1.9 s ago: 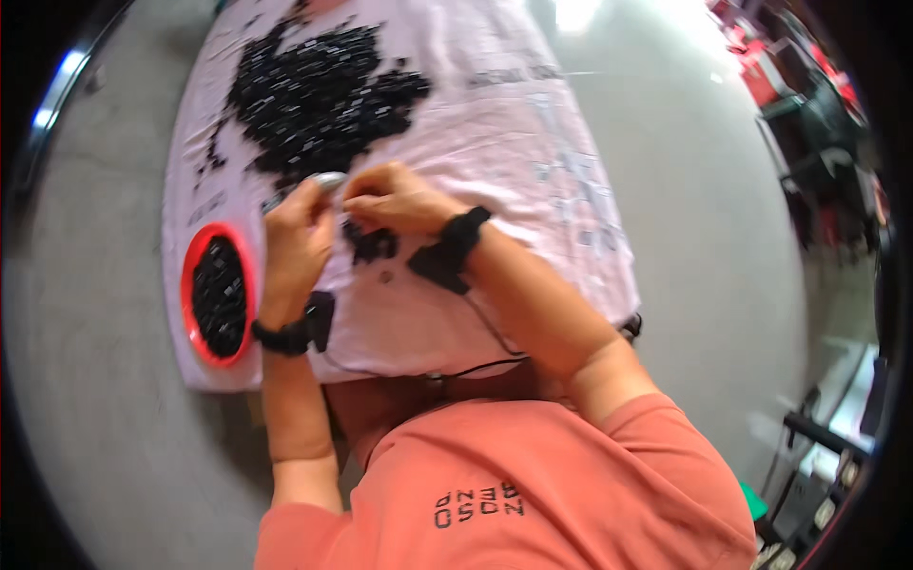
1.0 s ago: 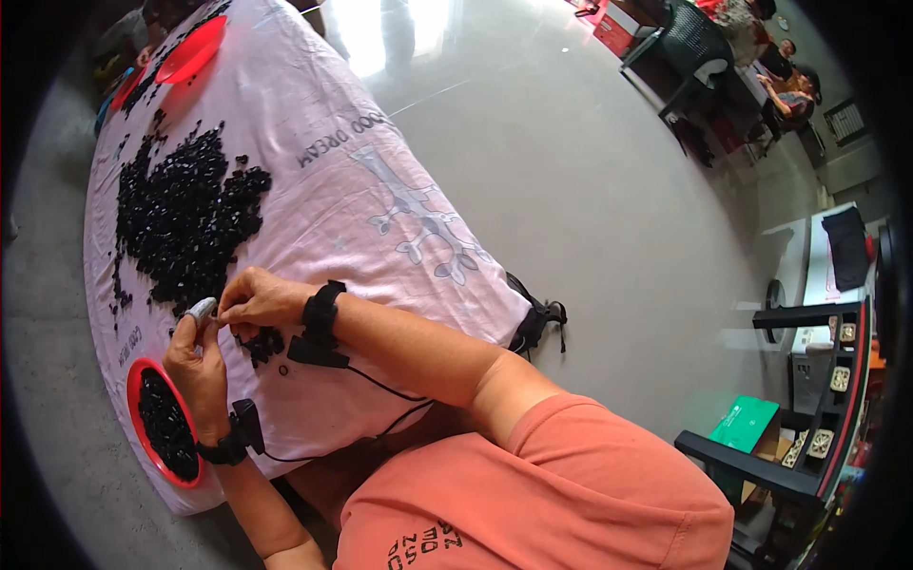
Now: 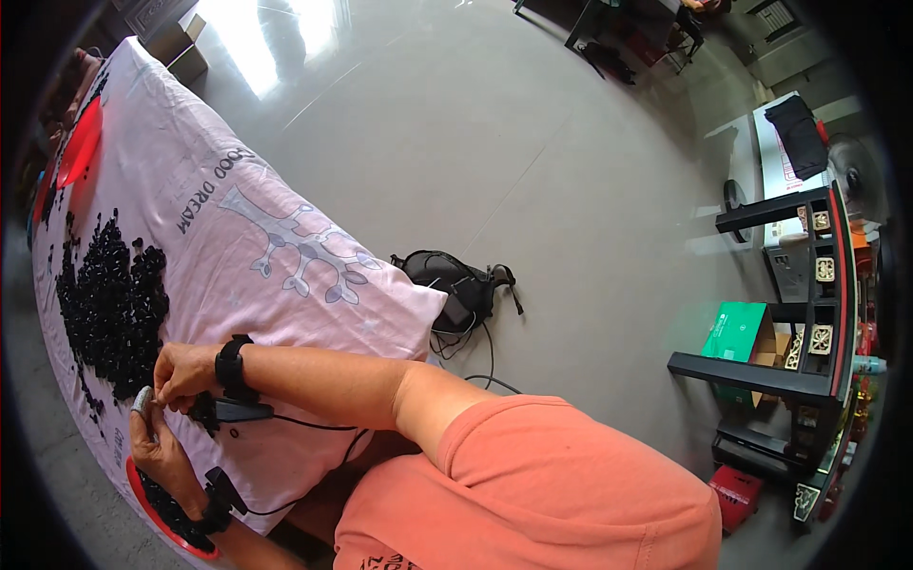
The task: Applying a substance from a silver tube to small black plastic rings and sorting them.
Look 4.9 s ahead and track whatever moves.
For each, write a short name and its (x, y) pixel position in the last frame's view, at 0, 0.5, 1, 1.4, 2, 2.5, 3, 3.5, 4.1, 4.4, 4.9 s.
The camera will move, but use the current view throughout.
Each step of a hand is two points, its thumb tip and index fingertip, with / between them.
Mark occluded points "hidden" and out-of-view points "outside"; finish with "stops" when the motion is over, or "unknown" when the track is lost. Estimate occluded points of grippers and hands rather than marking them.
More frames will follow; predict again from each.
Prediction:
left hand: (152, 408)/(148, 395) (156, 410)/(148, 396) (144, 415)/(139, 404) (151, 410)/(147, 400) (147, 410)/(144, 397) (146, 409)/(142, 399) (147, 412)/(143, 401) (150, 410)/(147, 399) (160, 435)/(157, 429) (172, 450)/(168, 444) (188, 446)/(182, 438)
right hand: (162, 401)/(166, 404) (165, 407)/(171, 409) (156, 400)/(161, 402) (153, 399)/(157, 401) (154, 403)/(159, 408) (154, 406)/(160, 411) (153, 410)/(159, 412) (155, 409)/(162, 411) (162, 404)/(168, 406) (164, 394)/(167, 395) (163, 368)/(167, 373)

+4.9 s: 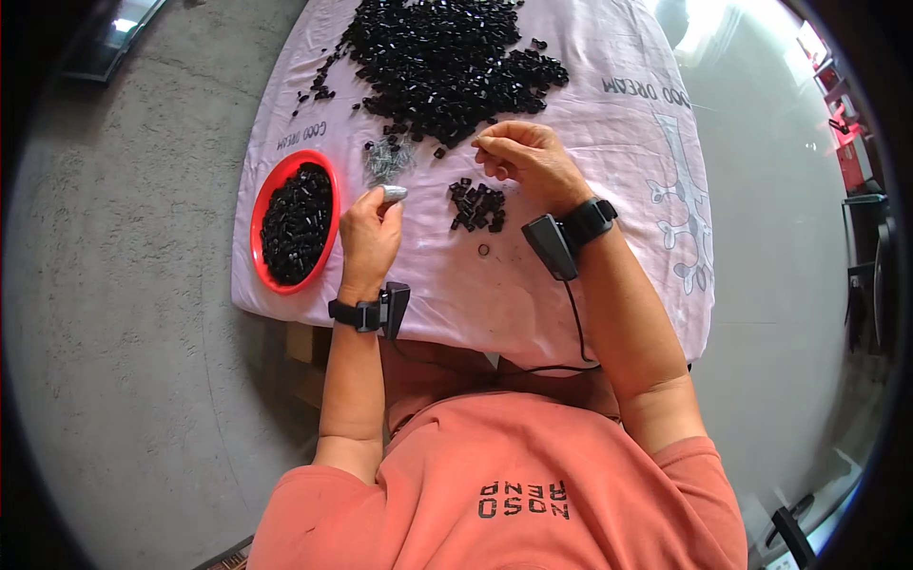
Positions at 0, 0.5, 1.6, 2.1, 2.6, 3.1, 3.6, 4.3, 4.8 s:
left hand: (396, 203)/(398, 193) (430, 155)/(430, 146) (442, 166)/(443, 156) (455, 137)/(458, 129) (461, 134)/(461, 126) (463, 140)/(466, 134) (461, 139)/(461, 136) (458, 141)/(457, 139) (462, 143)/(460, 145)
right hand: (484, 138)/(476, 145) (485, 141)/(480, 148) (479, 146)/(472, 154) (476, 148)/(469, 158) (474, 148)/(469, 157) (473, 148)/(468, 156) (473, 149)/(464, 151) (472, 154)/(466, 151) (467, 160)/(472, 151)

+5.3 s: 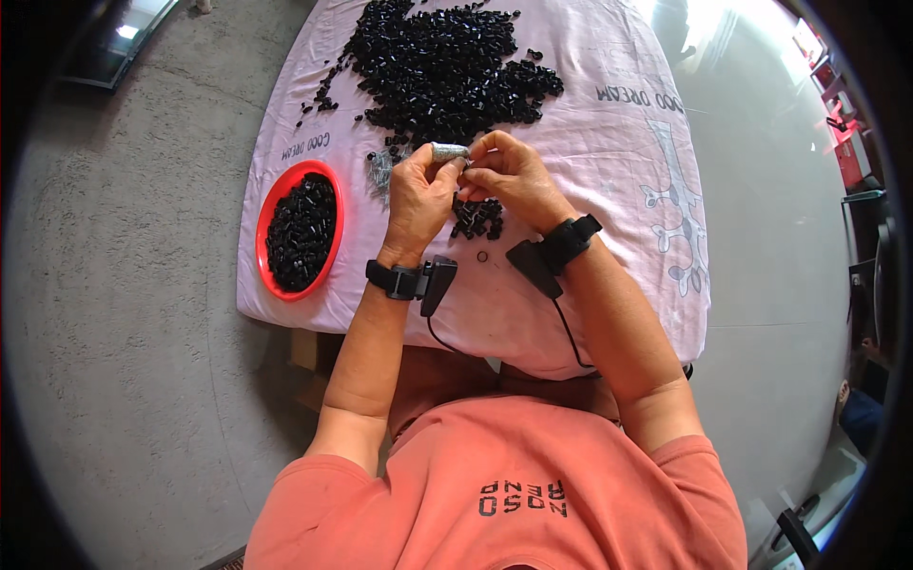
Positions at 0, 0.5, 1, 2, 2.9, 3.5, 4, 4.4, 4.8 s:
small black plastic ring: (468, 162) (460, 164) (454, 163) hidden (471, 176) (488, 150) (480, 151) (479, 154) (469, 161)
left hand: (461, 161)/(461, 160) (464, 178)/(455, 159) (451, 173)/(451, 155) (432, 192)/(436, 183) (465, 187)/(465, 179) (387, 197)/(392, 192) (404, 197)/(402, 187) (412, 195)/(414, 186) (422, 176)/(426, 171)
right hand: (467, 170)/(470, 158) (470, 164)/(459, 151) (462, 174)/(452, 154) (480, 161)/(472, 154) (473, 171)/(471, 175) (492, 139)/(484, 146) (487, 147)/(481, 147) (483, 152)/(476, 150) (474, 158)/(463, 155)

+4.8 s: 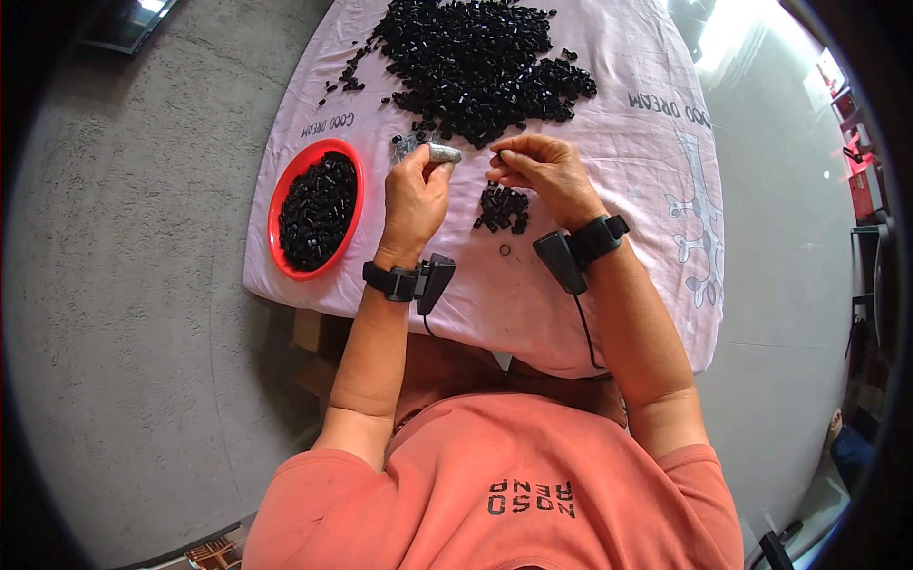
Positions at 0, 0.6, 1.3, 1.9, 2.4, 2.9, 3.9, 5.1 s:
small black plastic ring: (498, 154) (486, 162) (487, 162) (507, 142) (508, 142) (497, 158) (488, 167) (509, 140)
left hand: (449, 164)/(453, 160) (478, 154)/(479, 153) (483, 157)/(482, 154) (477, 187)/(479, 180) (494, 185)/(480, 182) (474, 159)/(475, 156) (475, 153)/(479, 150) (473, 162)/(475, 154)
right hand: (503, 151)/(492, 146) (495, 163)/(484, 160) (495, 160)/(485, 162) (515, 141)/(506, 140) (517, 141)/(507, 140) (502, 156)/(495, 157) (495, 165)/(487, 167) (517, 139)/(509, 138)

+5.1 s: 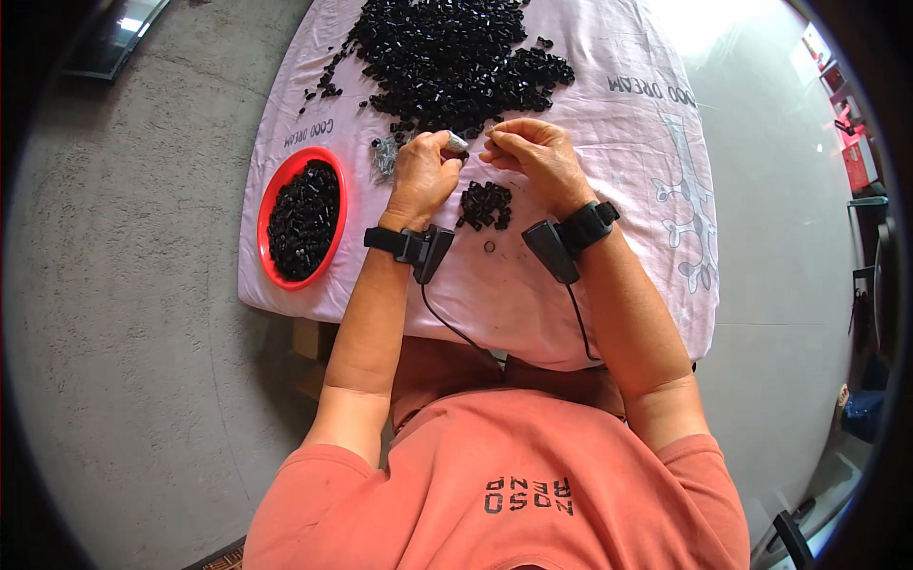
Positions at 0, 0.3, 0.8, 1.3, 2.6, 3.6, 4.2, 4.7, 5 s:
small black plastic ring: (488, 134) (487, 135) (478, 154) (476, 152) stops
left hand: (454, 159)/(456, 150) (457, 159)/(455, 149) (457, 152)/(464, 138) (465, 148)/(468, 144) (468, 144)/(469, 137) (471, 163)/(472, 144) (466, 163)/(466, 153) (467, 166)/(471, 153) (472, 156)/(471, 149)
right hand: (495, 132)/(488, 132) (494, 134)/(487, 135) (482, 155)/(478, 156) (479, 152)/(475, 154) (482, 147)/(481, 140) (480, 149)/(484, 142) (478, 149)/(477, 149) (479, 148)/(480, 150) (478, 143)/(466, 136)

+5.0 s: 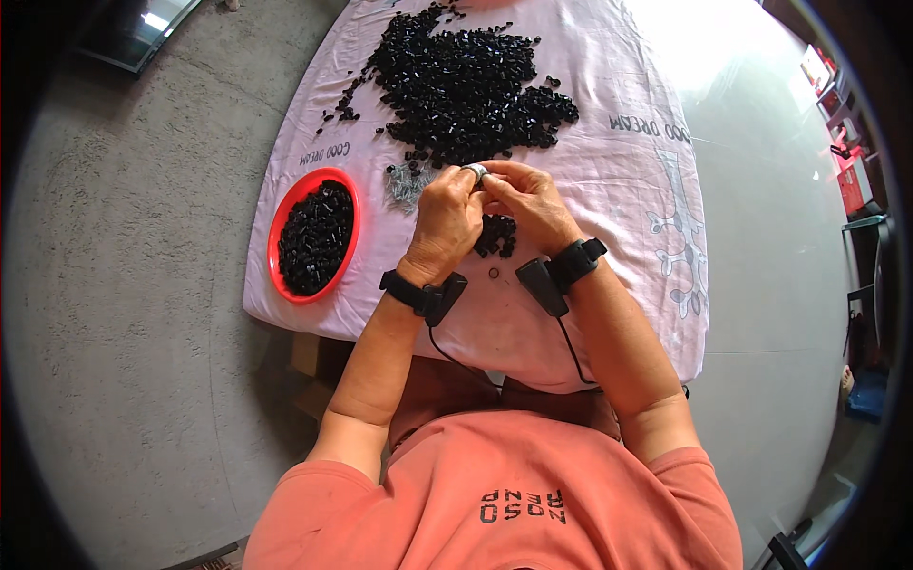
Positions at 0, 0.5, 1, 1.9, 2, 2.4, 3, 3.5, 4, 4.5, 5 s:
left hand: (480, 187)/(479, 181) (436, 178)/(434, 173) (370, 189)/(369, 178) (411, 163)/(429, 146) (412, 167)/(429, 149) (443, 176)/(454, 163) (470, 186)/(474, 177) (459, 204)/(464, 196) (471, 216)/(471, 212) (478, 219)/(471, 216) (471, 209)/(470, 207)
right hand: (486, 175)/(475, 168) (498, 164)/(486, 159) (507, 158)/(500, 149) (498, 164)/(492, 154) (501, 162)/(496, 151) (506, 164)/(500, 148) (526, 153)/(513, 146) (507, 165)/(501, 162) (491, 203)/(482, 190) (493, 202)/(487, 189) (493, 184)/(482, 179)

